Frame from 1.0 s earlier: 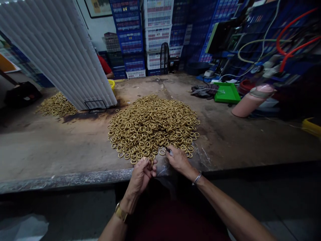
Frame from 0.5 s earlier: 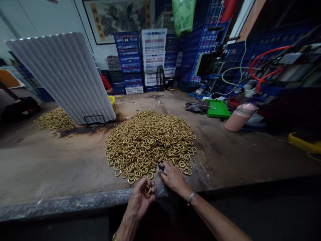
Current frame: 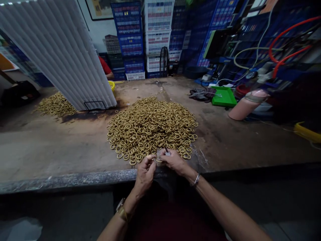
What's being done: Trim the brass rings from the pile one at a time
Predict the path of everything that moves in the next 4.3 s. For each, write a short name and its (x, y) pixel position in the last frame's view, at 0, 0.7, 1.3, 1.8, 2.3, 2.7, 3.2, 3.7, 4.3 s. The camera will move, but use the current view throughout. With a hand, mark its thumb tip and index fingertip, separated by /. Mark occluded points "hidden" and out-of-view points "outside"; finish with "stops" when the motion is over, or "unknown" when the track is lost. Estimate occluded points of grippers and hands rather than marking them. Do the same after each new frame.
small dark trimming blade: (167, 152) (164, 156) (160, 162) (160, 153) (152, 150) (166, 145) stops
handful of brass rings: hidden hidden hidden (154, 169) (145, 176) hidden hidden hidden hidden
left hand: (156, 162)/(156, 157) (156, 161)/(157, 167) (154, 160)/(154, 165) (154, 164)/(155, 170) (146, 161)/(150, 165) (151, 154)/(151, 154) (155, 150)/(156, 154) (156, 151)/(157, 154) (154, 152)/(155, 155)
right hand: (160, 157)/(162, 157) (157, 158)/(159, 162) (159, 164)/(158, 166) (161, 156)/(158, 155) (155, 151)/(152, 151) (158, 146)/(159, 148) (158, 149)/(158, 151) stops

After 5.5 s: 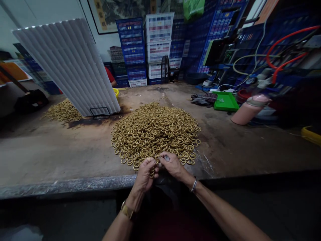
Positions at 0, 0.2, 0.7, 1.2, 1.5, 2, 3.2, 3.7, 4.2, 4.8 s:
small dark trimming blade: (167, 158) (167, 159) (168, 156) (169, 156) (163, 164) (165, 161) (156, 149) (165, 155) (165, 154) (166, 157)
handful of brass rings: (152, 172) (153, 173) (154, 175) (155, 176) (154, 175) (157, 172) (147, 175) hidden hidden hidden
left hand: (156, 160)/(154, 163) (156, 160)/(155, 162) (160, 162)/(159, 163) (157, 161)/(158, 165) (154, 160)/(154, 165) (155, 165)/(154, 169) (149, 161)/(148, 166) (155, 155)/(156, 161) stops
right hand: (159, 157)/(159, 161) (160, 159)/(161, 164) (159, 157)/(162, 163) (161, 157)/(163, 162) (161, 165)/(161, 170) (166, 164)/(162, 165) (157, 151)/(156, 149) (159, 154)/(158, 156) (157, 156)/(159, 159) (160, 156)/(160, 160)

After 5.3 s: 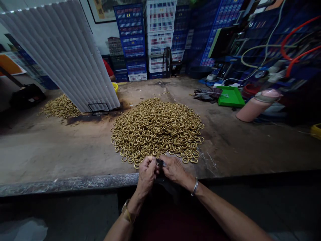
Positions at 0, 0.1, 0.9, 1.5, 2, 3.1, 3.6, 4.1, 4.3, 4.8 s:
small dark trimming blade: (161, 163) (163, 161) (165, 154) (176, 151) (171, 157) (164, 165) (170, 155) (167, 153) (170, 154) (171, 156)
brass ring: hidden hidden hidden (165, 158) (160, 161) (159, 163) hidden hidden hidden hidden
left hand: (156, 158)/(156, 164) (157, 160)/(157, 166) (153, 168)/(156, 168) (163, 158)/(162, 156) (162, 163)/(164, 164) (161, 161)/(161, 167) (157, 167)/(158, 175) (159, 168)/(159, 172) (159, 161)/(160, 161) (164, 158)/(164, 162)
right hand: (164, 165)/(160, 165) (166, 163)/(162, 162) (164, 155)/(163, 155) (166, 153)/(167, 154) (163, 157)/(161, 156) (165, 167)/(163, 169) (168, 155)/(168, 154) (166, 154)/(165, 153) (166, 155)/(165, 155) (163, 155)/(164, 158)

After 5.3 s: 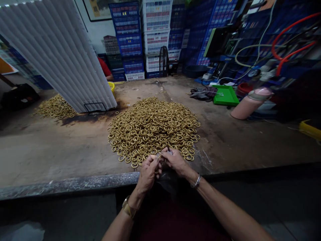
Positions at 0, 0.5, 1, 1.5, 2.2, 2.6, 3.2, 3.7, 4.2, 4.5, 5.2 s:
small dark trimming blade: (170, 151) (163, 160) (169, 151) (164, 154) (164, 158) (164, 158) (165, 156) (166, 161) (162, 168) (165, 158) (159, 153)
handful of brass rings: hidden hidden (153, 171) (151, 171) (151, 172) (153, 174) hidden hidden hidden (166, 185) hidden
brass ring: (160, 159) (159, 158) (157, 158) (156, 158) (155, 162) (156, 162) (156, 162) (158, 164) (158, 167) hidden hidden
left hand: (158, 158)/(159, 163) (159, 158)/(159, 163) (154, 158)/(155, 162) (153, 159)/(155, 160) (152, 158)/(153, 161) (155, 161)/(155, 163) (156, 163)/(158, 164) (157, 164)/(157, 167) (158, 166)/(158, 171) (165, 184)/(164, 189) (167, 199)/(160, 206)
right hand: (162, 153)/(162, 156) (163, 162)/(162, 165) (161, 152)/(162, 157) (156, 158)/(158, 160) (158, 159)/(157, 160) (157, 158)/(157, 160) (158, 158)/(159, 161) (161, 161)/(161, 165) (164, 170)/(160, 172) (165, 161)/(161, 159) (159, 155)/(160, 152)

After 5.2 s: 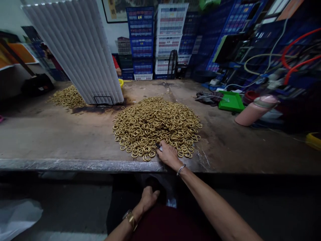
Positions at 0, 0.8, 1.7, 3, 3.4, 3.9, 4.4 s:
small dark trimming blade: (159, 147) (170, 158) (165, 165) (159, 167) (160, 157) (155, 144) (162, 145)
brass ring: hidden (161, 161) (162, 162) (154, 163) (159, 167) (152, 164) (151, 165)
left hand: (161, 190)/(155, 195) (161, 161)/(163, 164) (163, 162)/(164, 167) (156, 164)/(157, 168) (160, 169)/(161, 173) (150, 163)/(153, 165) (150, 159)/(151, 163)
right hand: (158, 149)/(160, 146) (162, 158)/(165, 162) (166, 168)/(164, 171) (162, 170)/(159, 171) (164, 162)/(160, 160) (158, 146)/(158, 145) (162, 147)/(162, 146)

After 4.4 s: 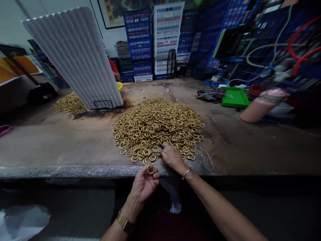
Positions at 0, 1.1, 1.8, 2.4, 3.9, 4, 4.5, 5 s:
small dark trimming blade: (162, 148) (174, 149) (173, 154) (165, 161) (165, 163) (168, 162) (170, 161) (169, 154)
brass ring: hidden (164, 157) (164, 159) (161, 160) (159, 161) (158, 162) (161, 162) (161, 161)
left hand: (150, 164)/(151, 168) (166, 160)/(168, 156) (163, 159)/(163, 159) (163, 160)/(162, 159) (157, 157)/(157, 162) (157, 157)/(157, 162) (159, 159)/(160, 160) (160, 161)/(162, 163)
right hand: (163, 150)/(163, 148) (166, 152)/(166, 152) (167, 154)/(166, 157) (169, 165)/(164, 166) (160, 164)/(161, 168) (160, 161)/(161, 167) (161, 161)/(163, 165) (162, 157)/(164, 162)

